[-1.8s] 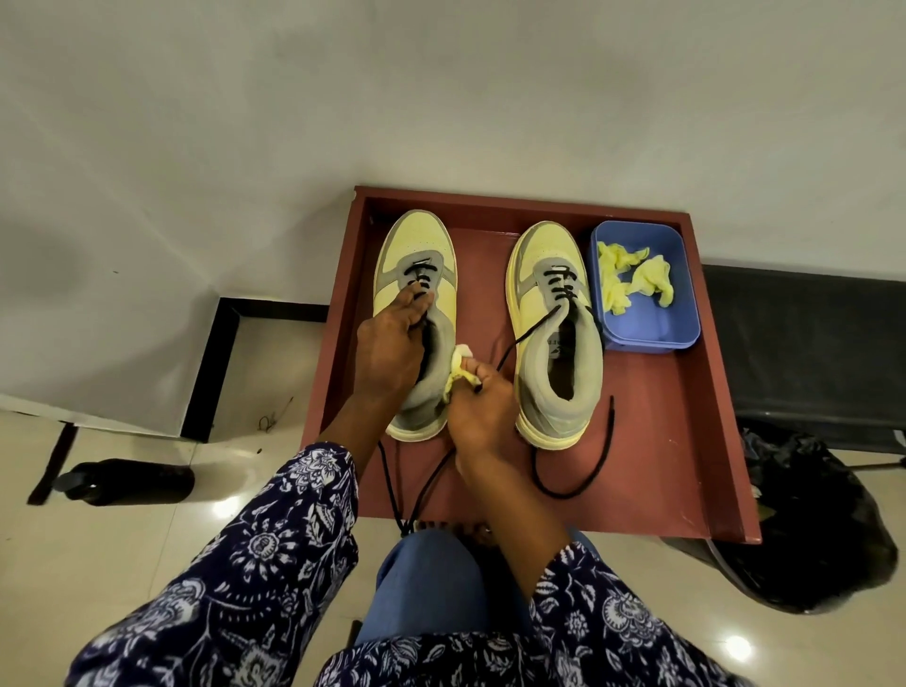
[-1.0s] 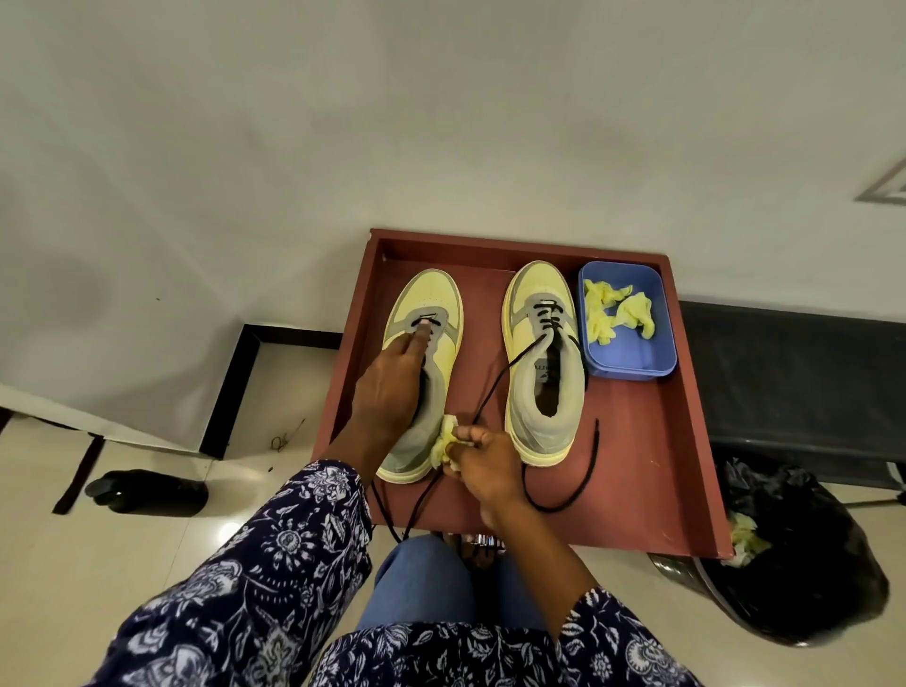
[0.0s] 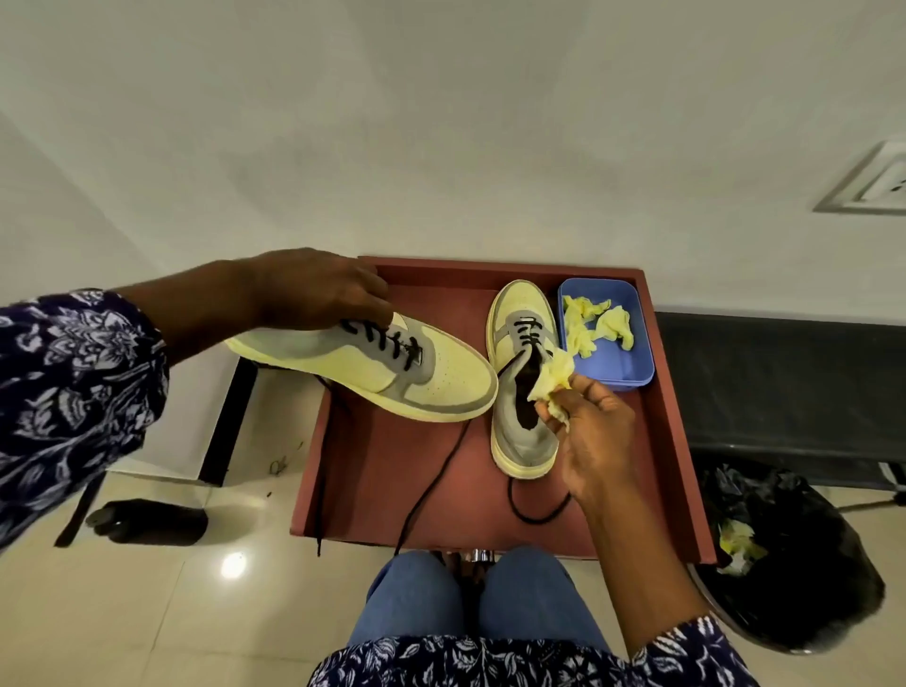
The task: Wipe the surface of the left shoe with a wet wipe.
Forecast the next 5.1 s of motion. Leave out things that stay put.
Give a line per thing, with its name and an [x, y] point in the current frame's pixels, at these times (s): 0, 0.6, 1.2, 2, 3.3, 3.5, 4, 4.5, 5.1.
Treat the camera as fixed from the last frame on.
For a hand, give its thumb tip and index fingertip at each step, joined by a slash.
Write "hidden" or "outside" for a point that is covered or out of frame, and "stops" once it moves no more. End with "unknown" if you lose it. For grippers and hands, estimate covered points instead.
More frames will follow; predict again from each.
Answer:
yellow and grey sneaker: [371, 360] [402, 373] [408, 386] [410, 380] [412, 373] stops
crumpled yellow wet wipe: [552, 378] [503, 416] [470, 441] [438, 470] [387, 474] [370, 474] [441, 467] [458, 447] [442, 473]
left hand: [351, 321]/[374, 324] [396, 338]/[393, 347] [402, 366]/[409, 367] [414, 396]/[404, 331] stops
right hand: [550, 388]/[552, 373] [502, 427]/[504, 406] [475, 451]/[475, 431] [442, 476]/[443, 457] [379, 494]/[378, 499] [369, 514]/[375, 520] [453, 491]/[432, 481] [436, 436]/[438, 447] [429, 468]/[434, 455]

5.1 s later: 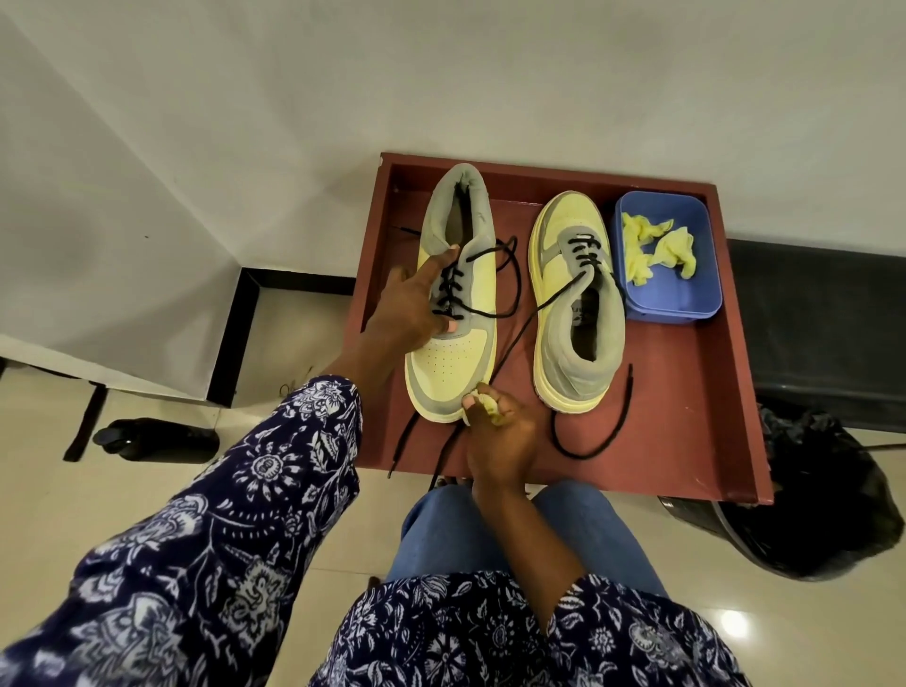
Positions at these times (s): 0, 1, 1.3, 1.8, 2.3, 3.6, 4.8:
crumpled yellow wet wipe: [483, 405] [455, 414] [490, 361] [490, 320] [470, 400] [464, 379] [415, 409]
right hand: [469, 399]/[473, 386] [464, 414]/[454, 387] [502, 370]/[489, 340] [507, 339]/[489, 311] [480, 409]/[466, 379] [471, 391]/[457, 365] [419, 426]/[421, 433]

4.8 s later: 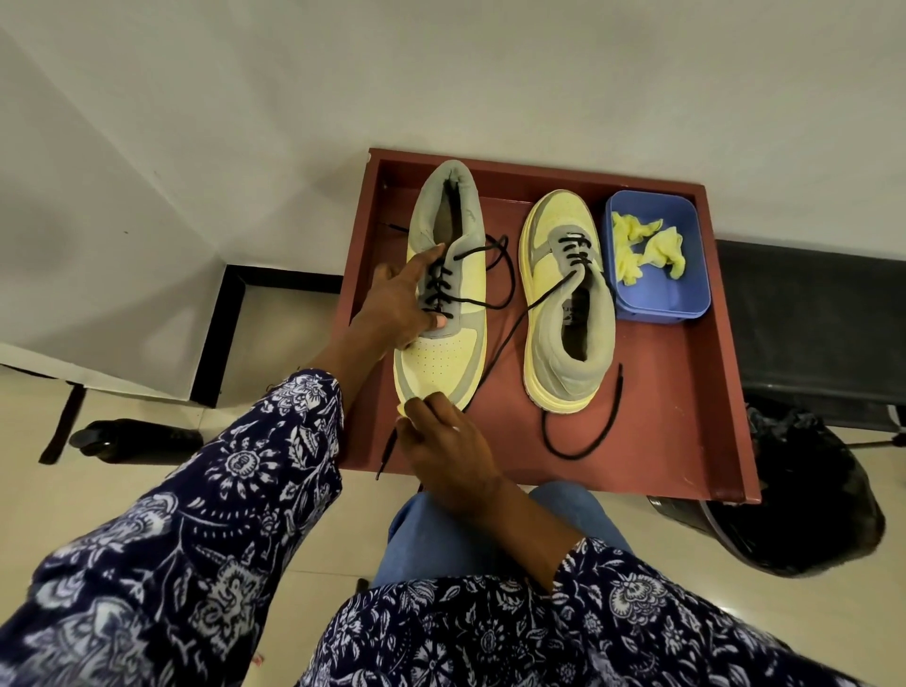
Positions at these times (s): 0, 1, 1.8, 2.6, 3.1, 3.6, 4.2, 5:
yellow and grey sneaker: [443, 292] [440, 292] [424, 307] [420, 314] [421, 313] [423, 320] stops
crumpled yellow wet wipe: [403, 409] [482, 354] [464, 332] [458, 329] [450, 375] [468, 293] [437, 349] [456, 342]
left hand: [442, 318]/[436, 245] [440, 317]/[433, 244] [422, 333]/[416, 256] [419, 337]/[408, 260] [419, 332]/[408, 257] [418, 343]/[409, 262] [416, 319]/[405, 260] [415, 327]/[407, 265]
right hand: [407, 427]/[410, 433] [485, 360]/[475, 340] [474, 345]/[460, 319] [473, 344]/[454, 315] [459, 384]/[440, 363] [470, 296]/[463, 274] [445, 362]/[431, 337] [467, 360]/[452, 332]

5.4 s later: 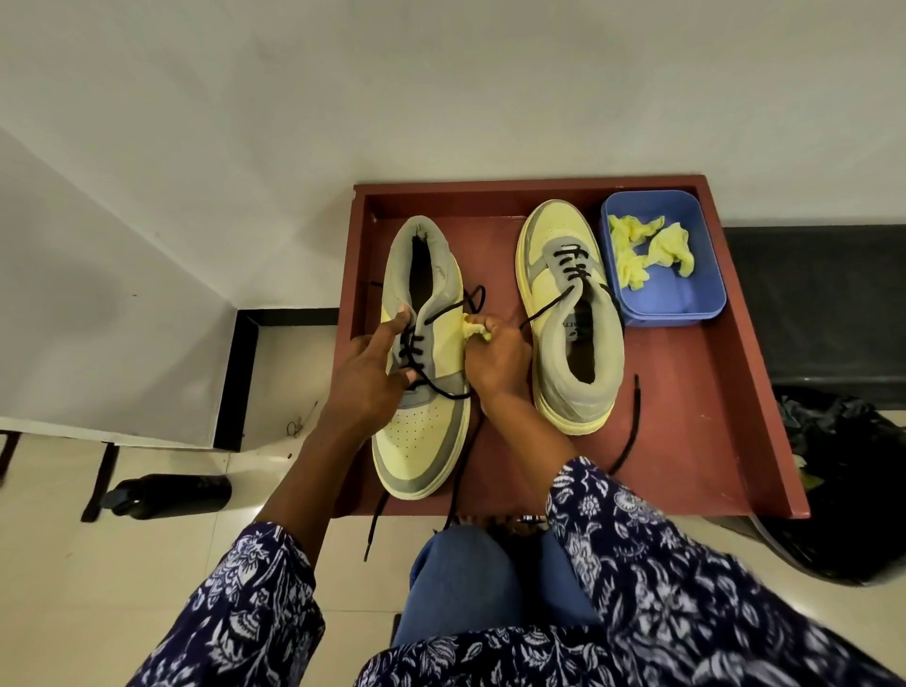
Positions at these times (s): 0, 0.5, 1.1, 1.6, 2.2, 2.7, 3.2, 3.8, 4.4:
yellow and grey sneaker: [420, 357] [422, 358] [420, 357] [422, 357] [419, 356] [419, 367] [420, 382] stops
crumpled yellow wet wipe: [474, 330] [472, 335] [470, 361] [470, 311] [470, 358] [485, 291] [469, 296] [473, 303] [466, 314]
left hand: [412, 365]/[402, 303] [412, 364]/[400, 303] [415, 366]/[401, 304] [414, 366]/[402, 305] [415, 366]/[402, 305] [411, 380]/[407, 317] [420, 343]/[414, 316] [422, 337]/[423, 334] [418, 338]/[421, 339]
right hand: [480, 331]/[465, 316] [476, 349]/[460, 326] [477, 370]/[463, 349] [467, 325]/[456, 302] [472, 379]/[464, 347] [489, 306]/[481, 269] [468, 302]/[460, 302] [470, 305]/[480, 292] [468, 312]/[478, 309]

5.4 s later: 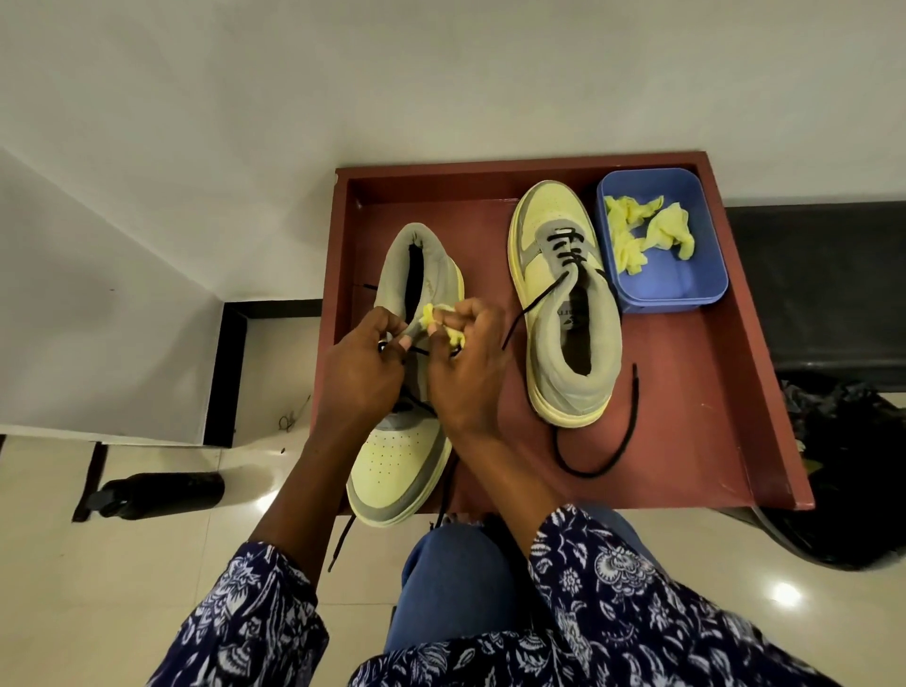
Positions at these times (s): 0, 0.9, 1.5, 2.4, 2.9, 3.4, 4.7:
crumpled yellow wet wipe: [439, 322] [441, 234] [456, 325] [455, 314] [455, 308] [455, 247] [452, 294]
right hand: [439, 321]/[452, 309] [446, 243]/[448, 219] [458, 331]/[468, 315] [457, 255]/[449, 262] [462, 312]/[453, 294] [463, 250]/[447, 237] [464, 306]/[454, 284]

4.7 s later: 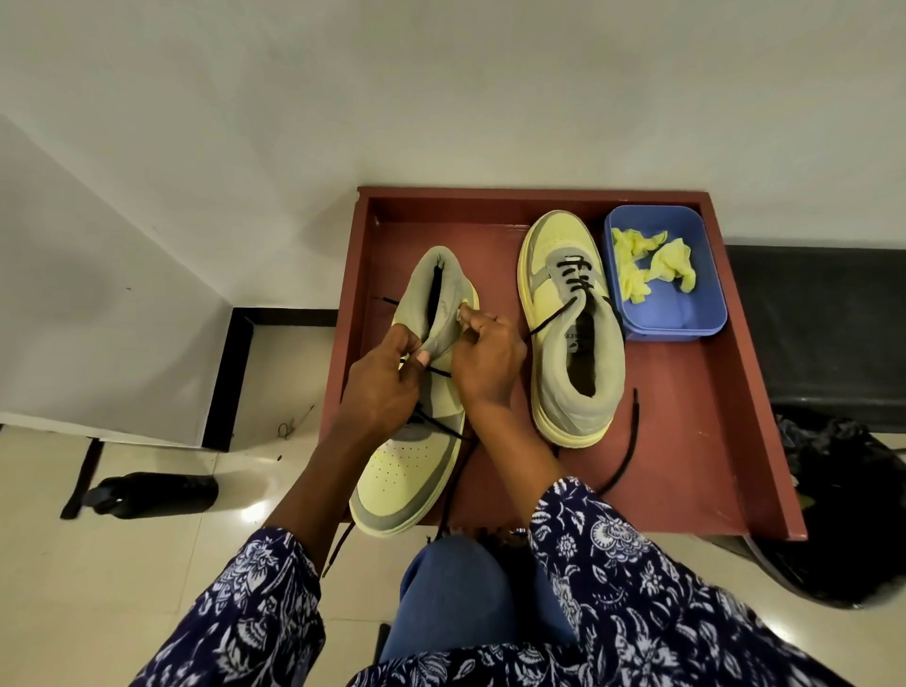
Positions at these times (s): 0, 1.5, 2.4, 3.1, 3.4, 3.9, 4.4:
yellow and grey sneaker: [420, 391] [421, 391] [426, 392] [455, 317] [476, 247] [466, 315] [453, 348]
crumpled yellow wet wipe: [464, 312] [475, 318] [479, 369] [536, 345] [526, 379] [460, 458] [444, 474]
left hand: [424, 345]/[418, 352] [425, 346]/[418, 354] [433, 345]/[420, 347] [462, 267]/[447, 268] [473, 199]/[474, 186] [415, 286]/[452, 285] [439, 325]/[438, 297]
right hand: [475, 325]/[467, 303] [488, 327]/[478, 309] [478, 375]/[473, 355] [538, 352]/[544, 326] [527, 384]/[536, 353] [457, 464]/[455, 441] [442, 475]/[436, 457]

